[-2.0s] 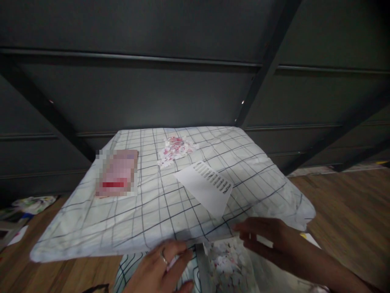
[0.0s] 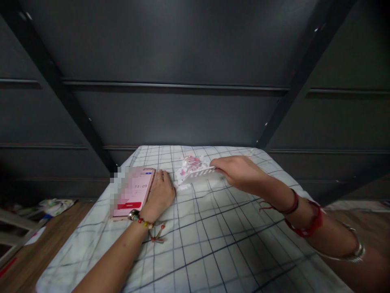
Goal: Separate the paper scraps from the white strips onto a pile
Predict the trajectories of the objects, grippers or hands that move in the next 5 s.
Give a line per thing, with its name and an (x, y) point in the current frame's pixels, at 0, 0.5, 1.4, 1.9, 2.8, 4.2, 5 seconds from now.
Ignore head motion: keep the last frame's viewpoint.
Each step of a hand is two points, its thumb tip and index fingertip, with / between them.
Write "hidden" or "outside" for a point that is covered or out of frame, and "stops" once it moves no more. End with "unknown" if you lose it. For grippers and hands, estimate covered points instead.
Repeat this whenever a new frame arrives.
white slotted card: (201, 174) (200, 177) (202, 179) (202, 182) (206, 187) (213, 193) (211, 189)
small bunch of white paper scraps: hidden hidden (194, 195) (194, 195) (194, 195) (197, 205) (203, 208)
right hand: (218, 168)/(213, 171) (225, 172)/(214, 178) (231, 178)/(220, 183) (231, 179)/(221, 185) (234, 179)/(226, 185) (235, 181)/(228, 188) (238, 183)/(230, 189)

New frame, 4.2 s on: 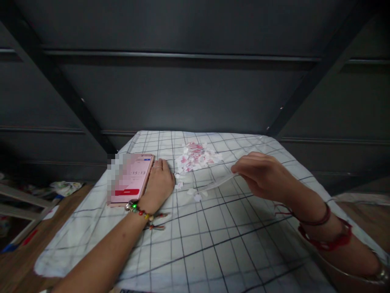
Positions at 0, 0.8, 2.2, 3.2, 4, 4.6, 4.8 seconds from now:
white slotted card: (216, 182) (215, 178) (231, 169) (234, 179) (231, 191) (235, 187) (228, 192)
small bunch of white paper scraps: (197, 195) (204, 198) (204, 198) (206, 197) stops
right hand: (243, 170)/(234, 178) (247, 173)/(236, 179) (253, 168)/(252, 175) (255, 172)/(255, 180) (255, 181)/(251, 189) (257, 178)/(254, 188) (253, 180)/(252, 191)

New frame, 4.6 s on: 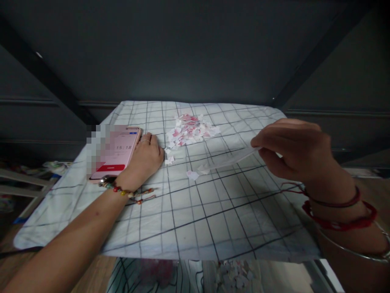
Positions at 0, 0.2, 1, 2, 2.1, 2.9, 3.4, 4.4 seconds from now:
white slotted card: (230, 159) (221, 164) (220, 160) (219, 158) (219, 153) (193, 147) (195, 154) (213, 152)
small bunch of white paper scraps: (197, 173) (196, 173) (197, 172) (195, 172) (206, 166) stops
right hand: (258, 147)/(253, 158) (253, 149)/(250, 162) (246, 147)/(242, 157) (243, 144)/(235, 153) (243, 143)/(234, 149) (220, 146)/(205, 150) (213, 153)/(207, 156) (247, 138)/(229, 145)

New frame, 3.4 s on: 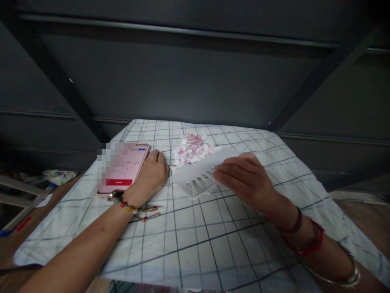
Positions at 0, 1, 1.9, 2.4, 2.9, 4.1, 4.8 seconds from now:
white slotted card: (202, 175) (217, 173) (212, 164) (214, 180) (210, 183) (210, 168) (206, 165)
right hand: (219, 175)/(214, 178) (248, 162)/(232, 167) (252, 164)/(229, 164) (247, 170)/(228, 174) (243, 173)/(226, 179) (240, 163)/(227, 171) (238, 166)/(223, 171)

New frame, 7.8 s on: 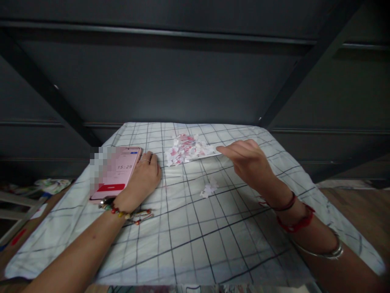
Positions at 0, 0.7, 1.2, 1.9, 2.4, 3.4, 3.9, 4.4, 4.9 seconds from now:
white slotted card: (204, 155) (214, 158) (216, 151) (216, 157) (227, 164) (219, 159) (216, 159) stops
right hand: (234, 152)/(217, 154) (240, 151)/(225, 155) (243, 150)/(228, 151) (244, 152)/(228, 156) (254, 152)/(241, 160) (250, 153)/(234, 159) (252, 154)/(235, 160) (251, 154)/(234, 159) (247, 155)/(231, 159)

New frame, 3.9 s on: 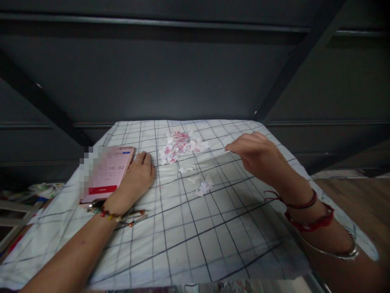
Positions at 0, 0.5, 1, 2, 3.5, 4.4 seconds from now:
white slotted card: (210, 155) (210, 156) (210, 156) (217, 168) (191, 162) (203, 162)
right hand: (246, 149)/(230, 156) (245, 149)/(228, 155) (241, 150)/(225, 155) (237, 151)/(227, 161) (220, 159)/(203, 163) (228, 159)/(215, 161)

